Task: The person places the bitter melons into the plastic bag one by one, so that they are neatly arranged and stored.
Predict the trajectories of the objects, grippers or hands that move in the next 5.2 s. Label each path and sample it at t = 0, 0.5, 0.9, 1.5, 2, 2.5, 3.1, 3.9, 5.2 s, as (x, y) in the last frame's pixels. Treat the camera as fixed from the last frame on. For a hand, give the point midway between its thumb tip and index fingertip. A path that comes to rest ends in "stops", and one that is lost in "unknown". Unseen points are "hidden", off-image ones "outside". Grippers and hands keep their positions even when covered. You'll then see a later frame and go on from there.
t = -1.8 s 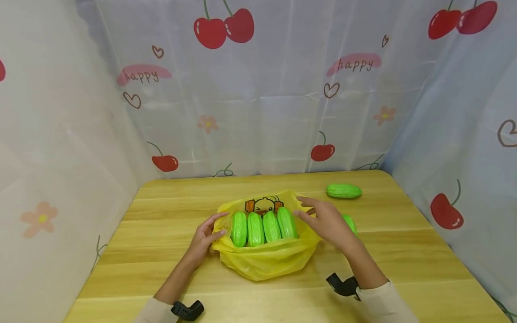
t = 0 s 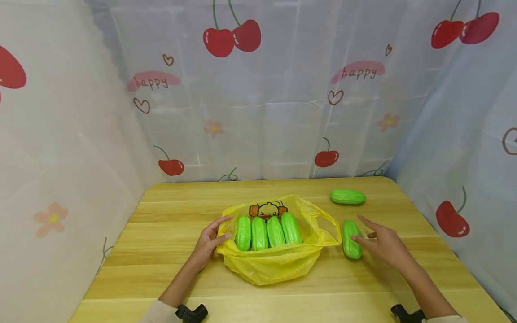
green bitter melon: (351, 240) (351, 240) (351, 239) (351, 239) (356, 238) (362, 232) (361, 225) (345, 218) (301, 215)
right hand: (356, 226) (352, 229) (349, 232) (348, 233) (355, 230) (361, 224) (360, 219) (345, 211) (301, 209)

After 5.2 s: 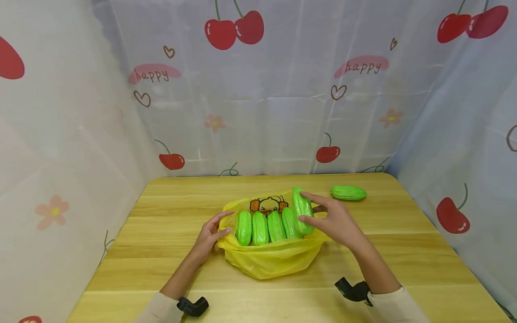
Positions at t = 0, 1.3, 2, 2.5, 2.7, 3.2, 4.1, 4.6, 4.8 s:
green bitter melon: (303, 212) (266, 221) (258, 220) (255, 219) (255, 219) (252, 221) stops
right hand: (302, 205) (264, 214) (256, 212) (254, 212) (254, 211) (253, 214) stops

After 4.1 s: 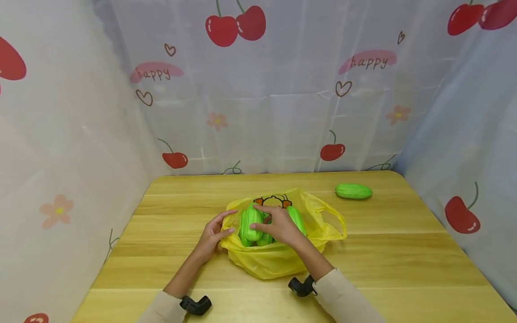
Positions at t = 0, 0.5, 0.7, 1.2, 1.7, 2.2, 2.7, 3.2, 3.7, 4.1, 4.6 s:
right hand: (253, 216) (254, 217) (255, 215) (268, 205) (276, 198) (297, 187) (325, 180) (341, 176) (349, 181) (352, 183) (349, 186)

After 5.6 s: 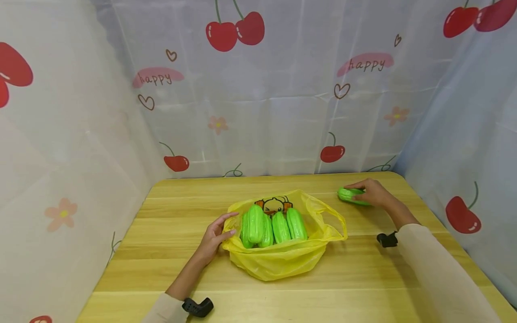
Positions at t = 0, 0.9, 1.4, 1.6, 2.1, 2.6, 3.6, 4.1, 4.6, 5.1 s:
green bitter melon: (355, 196) (357, 200) (359, 202) (360, 202) (362, 200) (360, 201) (353, 203) (347, 206) (342, 208) (333, 211)
right hand: (350, 193) (352, 192) (355, 190) (357, 190) (359, 188) (359, 187) (353, 188) (346, 189) (340, 192) (333, 196)

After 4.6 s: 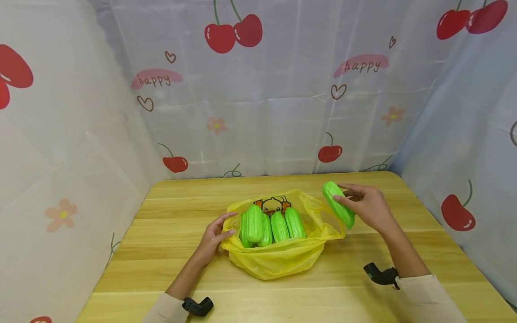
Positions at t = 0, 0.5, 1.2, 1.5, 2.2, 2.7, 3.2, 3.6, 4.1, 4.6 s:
green bitter melon: (338, 205) (330, 208) (321, 212) (316, 213) (304, 216) (297, 218) (293, 218) (290, 218) (284, 219) (280, 219)
right hand: (338, 191) (330, 195) (321, 198) (315, 200) (301, 204) (294, 207) (292, 207) (289, 207) (285, 207) (279, 206)

